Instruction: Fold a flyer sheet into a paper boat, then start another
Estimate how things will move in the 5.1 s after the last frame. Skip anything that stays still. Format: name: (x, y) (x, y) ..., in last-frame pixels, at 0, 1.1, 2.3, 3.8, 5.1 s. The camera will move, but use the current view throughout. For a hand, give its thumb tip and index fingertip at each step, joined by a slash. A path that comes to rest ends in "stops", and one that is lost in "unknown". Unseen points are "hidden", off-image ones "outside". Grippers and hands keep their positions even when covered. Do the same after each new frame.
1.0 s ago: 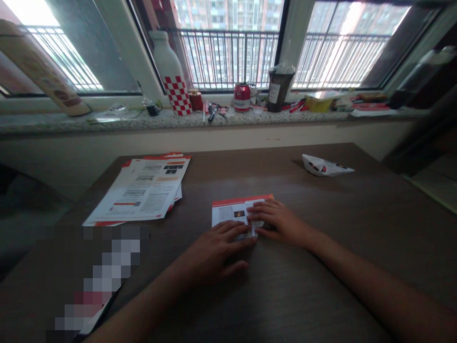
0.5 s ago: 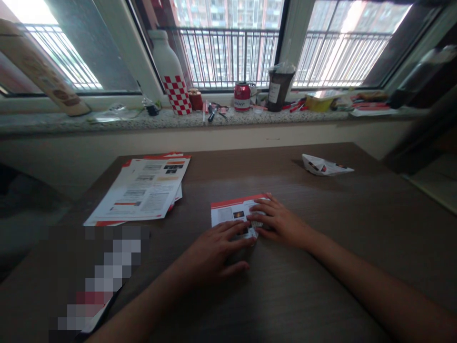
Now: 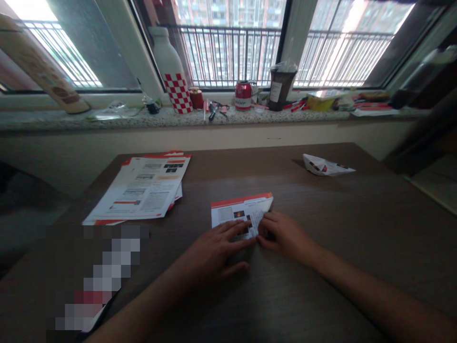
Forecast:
right hand: (261, 237)/(263, 237) (273, 201)/(277, 204) (272, 253)/(256, 233) (257, 236)/(246, 214) (263, 217)/(260, 193)

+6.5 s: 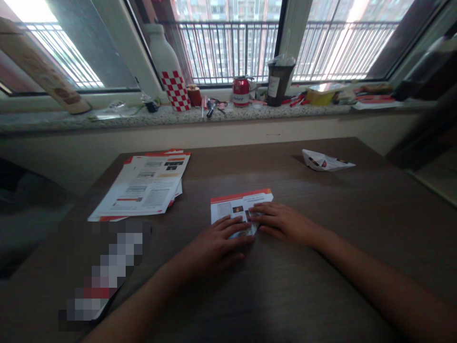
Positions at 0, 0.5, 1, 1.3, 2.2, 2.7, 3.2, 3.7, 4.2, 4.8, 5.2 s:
left hand: (240, 256)/(256, 240) (233, 245)/(246, 236) (216, 249)/(237, 232) (215, 242)/(228, 233) (215, 231)/(224, 231) (236, 208)/(237, 209) (239, 206)/(239, 204) (239, 235)/(247, 220) (241, 247)/(249, 223) stops

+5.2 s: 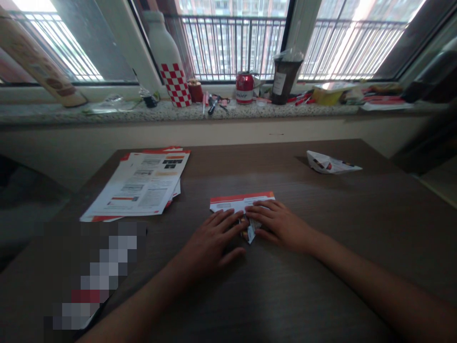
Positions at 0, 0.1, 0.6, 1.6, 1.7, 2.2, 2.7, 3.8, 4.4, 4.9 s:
left hand: (243, 252)/(249, 223) (243, 252)/(249, 224) (243, 251)/(249, 223) (243, 252)/(251, 226) (242, 255)/(251, 230) (239, 265)/(253, 239) (239, 264)/(253, 240) (244, 265)/(259, 244) (239, 258)/(252, 237) (233, 251)/(246, 233)
right hand: (256, 233)/(244, 215) (256, 233)/(244, 215) (256, 232)/(244, 218) (257, 230)/(245, 217) (257, 230)/(245, 217) (258, 231)/(245, 218) (259, 231)/(245, 218) (255, 233)/(246, 217) (254, 244)/(246, 219) (254, 242)/(246, 220)

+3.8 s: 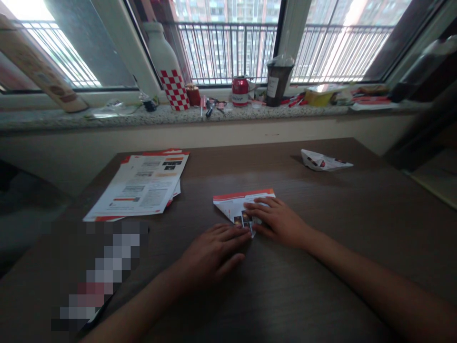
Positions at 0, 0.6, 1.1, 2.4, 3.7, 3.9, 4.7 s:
left hand: (243, 259)/(257, 239) (238, 252)/(250, 233) (232, 246)/(244, 229) (224, 238)/(235, 223) (225, 237)/(228, 215) (226, 236)/(229, 215) (229, 245)/(241, 227)
right hand: (253, 229)/(244, 214) (252, 240)/(244, 216) (252, 237)/(244, 217) (252, 237)/(243, 216) (253, 233)/(243, 215) stops

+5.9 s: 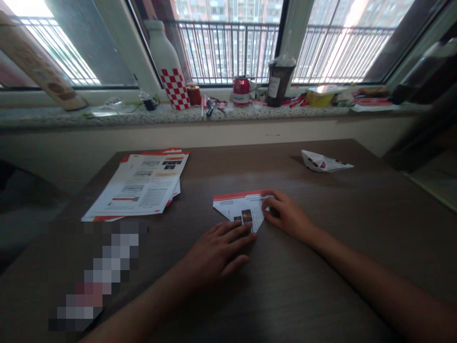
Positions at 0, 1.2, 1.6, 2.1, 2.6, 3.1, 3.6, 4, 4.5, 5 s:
folded white and red flyer sheet: (244, 210) (239, 203) (242, 214) (242, 220) (243, 222) stops
left hand: (247, 259)/(258, 238) (232, 230)/(237, 211) (238, 237)/(238, 214) (234, 243)/(239, 220) (234, 243)/(243, 224) (235, 244)/(246, 225) (235, 245)/(241, 231) (232, 237)/(238, 233) (228, 225)/(238, 219) (226, 232)/(241, 223)
right hand: (267, 212)/(264, 210) (264, 226)/(257, 221) (260, 230)/(250, 217) (261, 234)/(252, 222) (257, 242)/(245, 223) (257, 243)/(244, 224) (257, 239)/(246, 227) (257, 240)/(249, 228) (256, 222)/(253, 215) (253, 228)/(249, 220)

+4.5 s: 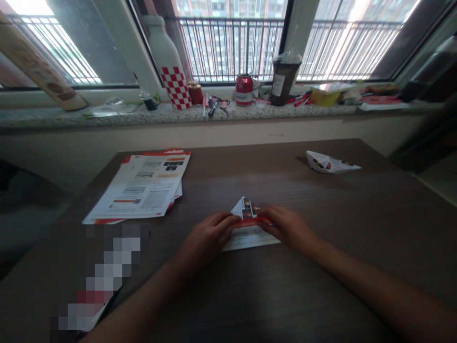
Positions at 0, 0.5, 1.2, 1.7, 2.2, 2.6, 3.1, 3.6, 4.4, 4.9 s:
left hand: (231, 229)/(241, 222) (229, 236)/(245, 226) (246, 257)/(256, 233) (251, 260)/(255, 234) (244, 254)/(251, 230) (238, 254)/(246, 230) (246, 255)/(251, 230) (248, 254)/(251, 227) (252, 249)/(251, 224) (250, 249)/(251, 223)
right hand: (260, 225)/(257, 219) (257, 232)/(252, 224) (262, 235)/(250, 220) (262, 242)/(248, 224) (262, 241)/(247, 225) (262, 243)/(247, 225) (262, 242)/(247, 224) (263, 243)/(247, 224) (264, 242)/(250, 226) (264, 229)/(253, 219)

